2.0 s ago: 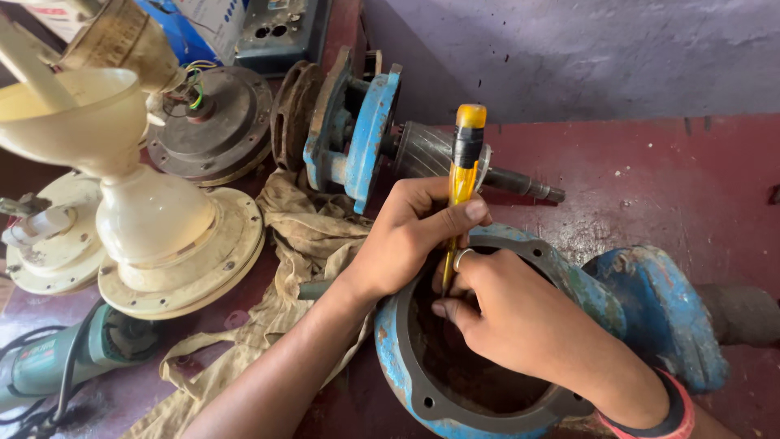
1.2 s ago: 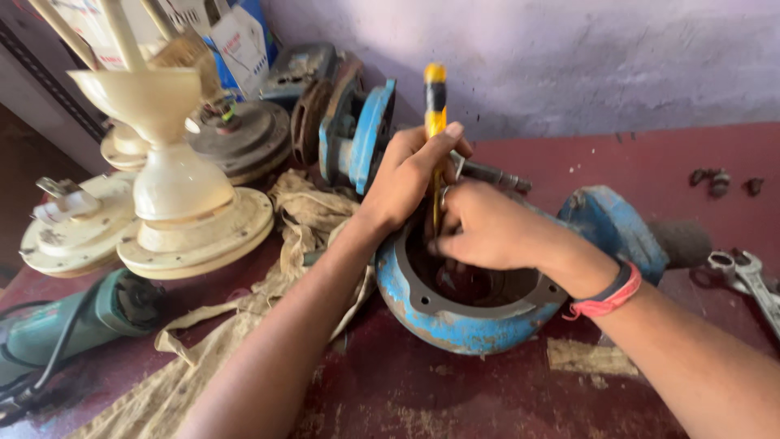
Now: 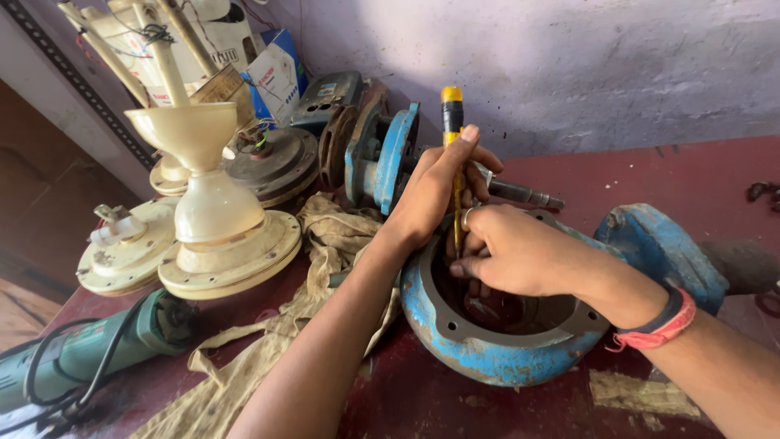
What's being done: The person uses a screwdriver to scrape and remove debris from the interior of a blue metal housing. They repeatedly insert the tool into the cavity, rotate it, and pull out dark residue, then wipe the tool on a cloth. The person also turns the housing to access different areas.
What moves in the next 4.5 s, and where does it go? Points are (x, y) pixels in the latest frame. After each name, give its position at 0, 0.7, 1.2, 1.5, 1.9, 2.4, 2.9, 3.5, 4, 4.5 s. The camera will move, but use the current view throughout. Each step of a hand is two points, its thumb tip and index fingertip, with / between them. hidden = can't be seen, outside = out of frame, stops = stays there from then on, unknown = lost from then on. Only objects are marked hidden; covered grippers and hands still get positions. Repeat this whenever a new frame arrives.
yellow screwdriver with black tape: (455, 178) (449, 185) (453, 184) (453, 182) (452, 177) (456, 181) (441, 172) (445, 178) (446, 174) (448, 162)
blue metal pump housing: (551, 287) (551, 287) (551, 287) (551, 287) (551, 287) (551, 287) (551, 287) (567, 281) (564, 290) (551, 297)
left hand: (468, 132)/(495, 175) (452, 131)/(472, 162) (458, 135)/(462, 173) (460, 139)/(466, 176) (460, 136)/(460, 167) (464, 142)/(464, 176) (436, 123)/(449, 153) (446, 123)/(457, 157) (444, 121)/(457, 153) (445, 119)/(458, 150)
right hand: (452, 273)/(479, 263) (450, 273)/(467, 263) (454, 272)/(459, 260) (464, 265)/(462, 258) (458, 266)/(459, 253) (452, 272)/(463, 259) (567, 169)/(570, 164) (620, 212)/(634, 222) (622, 241)/(650, 248) (491, 248)/(493, 221)

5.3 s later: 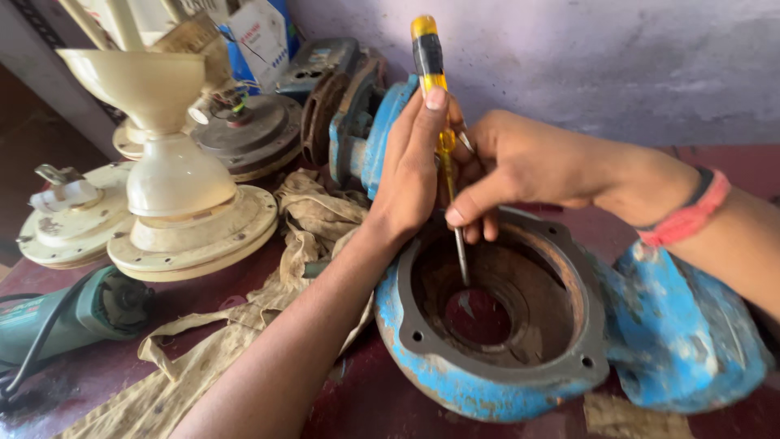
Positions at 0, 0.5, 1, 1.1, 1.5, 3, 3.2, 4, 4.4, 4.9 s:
yellow screwdriver with black tape: (445, 146) (451, 161) (455, 159) (457, 157) (456, 156) (468, 188) (475, 184) (541, 264) (562, 241) (562, 255)
blue metal pump housing: (555, 315) (555, 315) (553, 311) (551, 311) (547, 314) (561, 333) (561, 324) (549, 291) (558, 301) (563, 318)
left hand: (432, 91)/(454, 122) (437, 95)/(473, 108) (448, 144)/(465, 141) (452, 152)/(470, 146) (449, 187)/(470, 175) (477, 192)/(492, 192) (477, 190)/(495, 185) (514, 224)/(544, 208) (509, 217)/(529, 200) (515, 198)/(530, 189)
right hand: (451, 215)/(451, 215) (451, 202)/(437, 189) (444, 196)/(449, 194) (445, 199)/(449, 192) (447, 217)/(446, 208) (451, 271)/(445, 263) (453, 275)/(444, 262) (465, 305)/(459, 292) (472, 306)/(463, 296) (466, 321)/(468, 311)

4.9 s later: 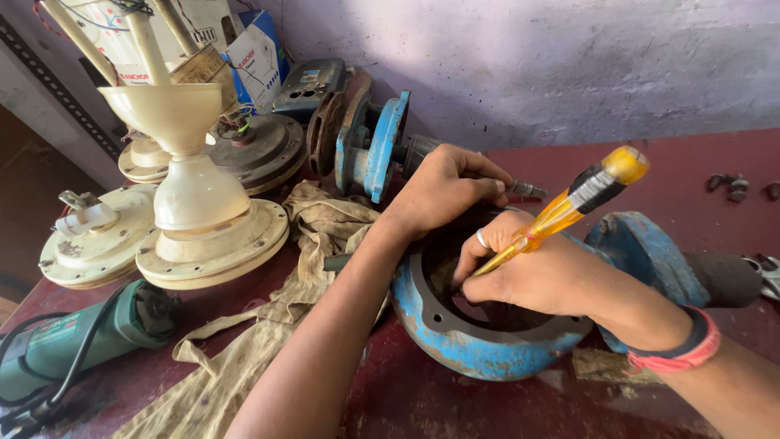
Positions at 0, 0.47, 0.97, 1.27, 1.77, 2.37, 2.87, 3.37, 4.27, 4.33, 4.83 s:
yellow screwdriver with black tape: (536, 232) (547, 258) (537, 242) (552, 225) outside outside outside outside outside outside (737, 412)
blue metal pump housing: (542, 290) (536, 298) (538, 299) (542, 298) (547, 293) (540, 296) (525, 294) (516, 326) (444, 310) (415, 289) (302, 216)
left hand: (496, 190)/(507, 183) (494, 191)/(505, 185) (495, 189)/(505, 184) (494, 186)/(505, 182) (504, 195)/(510, 186) (527, 250)/(526, 208) outside/(769, 305) outside/(756, 313) (563, 239)/(553, 138) (516, 206)/(504, 106) (275, 69)/(243, 26)
right hand: (464, 291)/(465, 285) (465, 296)/(466, 294) (457, 289)/(455, 287) (449, 281)/(450, 282) (668, 179)/(668, 166) (708, 239)/(695, 244) (755, 241)/(737, 271) outside outside/(708, 305) (776, 315)/(697, 297) (611, 320)/(603, 303)

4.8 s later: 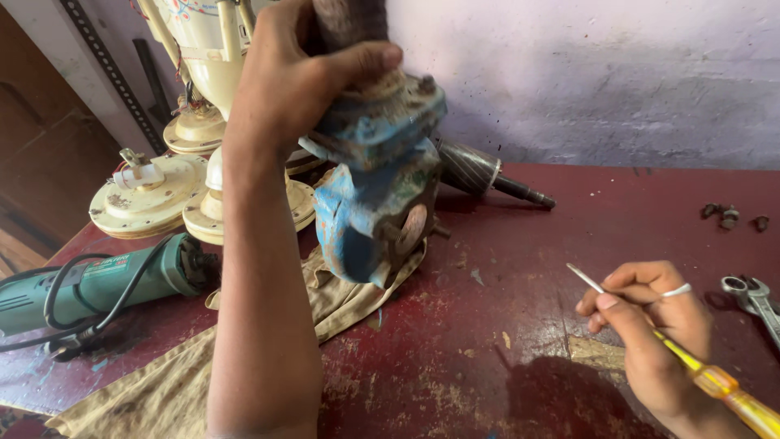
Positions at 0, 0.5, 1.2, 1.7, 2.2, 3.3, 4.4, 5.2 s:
yellow screwdriver with black tape: (707, 376) (504, 320) (473, 318) (475, 326) (482, 324) (501, 330) (486, 299) (543, 247)
blue metal pump housing: (375, 171) (357, 176) hidden hidden (399, 173) (402, 178) (404, 163) (399, 168)
left hand: (385, 51)/(362, 18) (326, 40)/(316, 33) unknown
right hand: (609, 299)/(603, 285) (435, 265)/(434, 258) (422, 257)/(426, 253) (417, 266)/(426, 266) (420, 267)/(425, 264) (447, 248)/(453, 250) (442, 232)/(453, 229) (456, 213)/(455, 199)

